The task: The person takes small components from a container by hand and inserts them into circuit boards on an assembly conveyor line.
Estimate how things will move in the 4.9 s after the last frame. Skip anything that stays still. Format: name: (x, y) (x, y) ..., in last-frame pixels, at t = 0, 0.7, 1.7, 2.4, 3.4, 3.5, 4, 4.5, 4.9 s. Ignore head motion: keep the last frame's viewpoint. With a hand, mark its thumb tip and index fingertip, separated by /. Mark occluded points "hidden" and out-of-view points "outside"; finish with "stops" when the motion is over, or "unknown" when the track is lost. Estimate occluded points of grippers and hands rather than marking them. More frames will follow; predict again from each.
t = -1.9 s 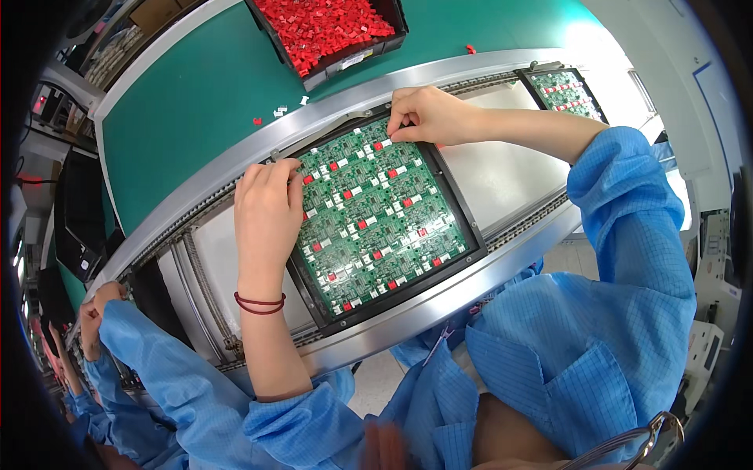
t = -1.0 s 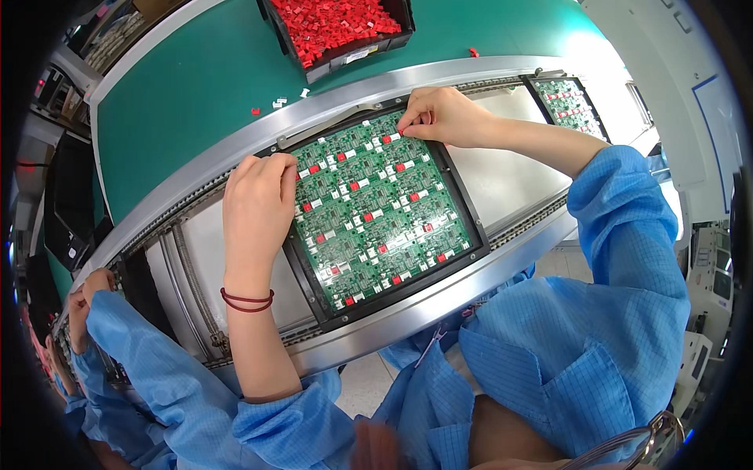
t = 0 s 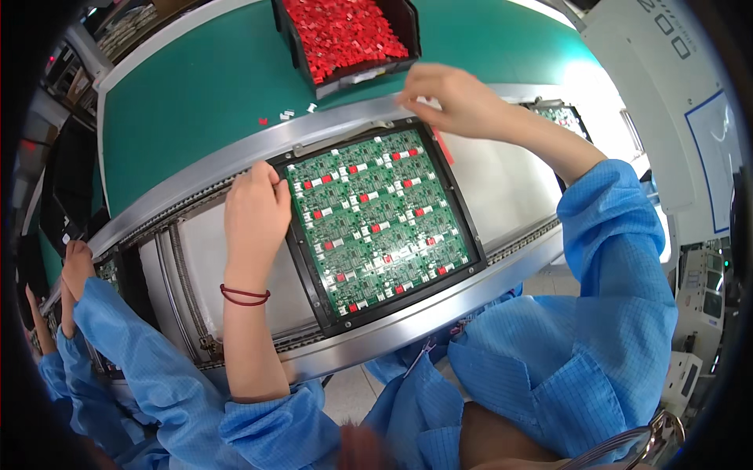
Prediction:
small red connector: hidden hidden (318, 166) (337, 167) (342, 182) (343, 182) (348, 184) (353, 181) (353, 181)
left hand: (291, 178)/(282, 177) (173, 229)/(162, 221) (207, 235)/(233, 225) (180, 215)/(197, 210) (194, 217)/(204, 204) (195, 216)/(205, 204) (201, 216)/(210, 204) stops
right hand: (421, 108)/(414, 103) (306, 45)/(302, 35) (233, 246)/(212, 232) (273, 228)/(266, 215) (286, 232)/(285, 225) (288, 232)/(287, 226) (292, 231)/(293, 225) stops

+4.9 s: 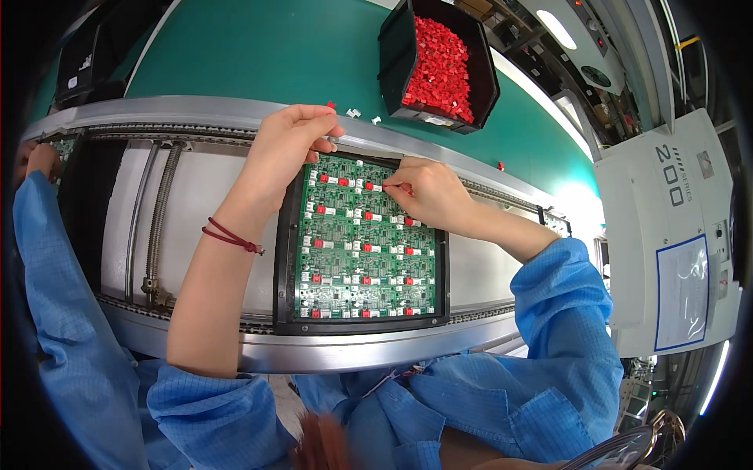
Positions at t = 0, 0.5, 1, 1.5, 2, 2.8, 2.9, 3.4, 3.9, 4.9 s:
small red connector: hidden hidden (434, 139) (463, 197) (474, 195) (470, 226) (468, 226) (519, 205) (524, 184) hidden
handful of small red connectors: hidden hidden hidden hidden hidden hidden hidden (532, 118) (502, 103) hidden
left hand: (332, 117)/(333, 118) (387, 155)/(387, 167) (430, 137)/(429, 142) (420, 136)/(420, 136) (417, 123)/(421, 126) (486, 349)/(499, 334) (483, 356)/(496, 338) (534, 123)/(535, 111) (504, 104)/(503, 83) (568, 226)/(572, 191)
right hand: (392, 191)/(391, 187) (407, 167)/(396, 147) (444, 149)/(444, 132) (467, 202)/(466, 199) (481, 203)/(479, 200) (477, 232)/(475, 227) (475, 231)/(473, 226) (527, 210)/(524, 206) (530, 189)/(526, 186) (597, 267)/(596, 264)

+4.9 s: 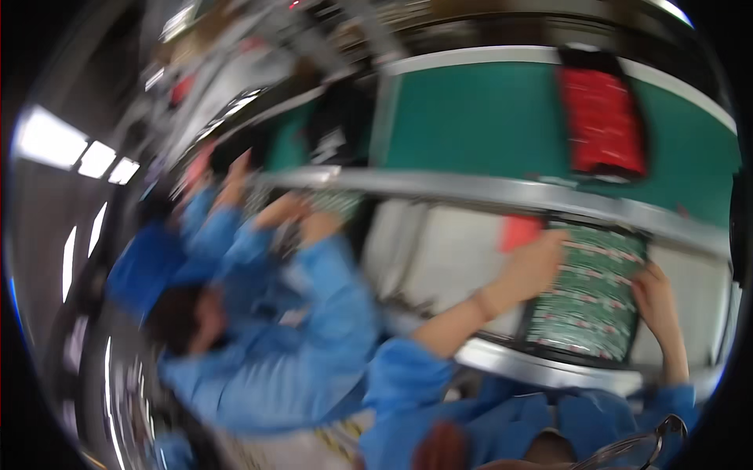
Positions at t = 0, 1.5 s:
left hand: (557, 255)/(559, 236) (586, 184)/(583, 177)
right hand: (636, 285)/(636, 282) (648, 198)/(647, 197)

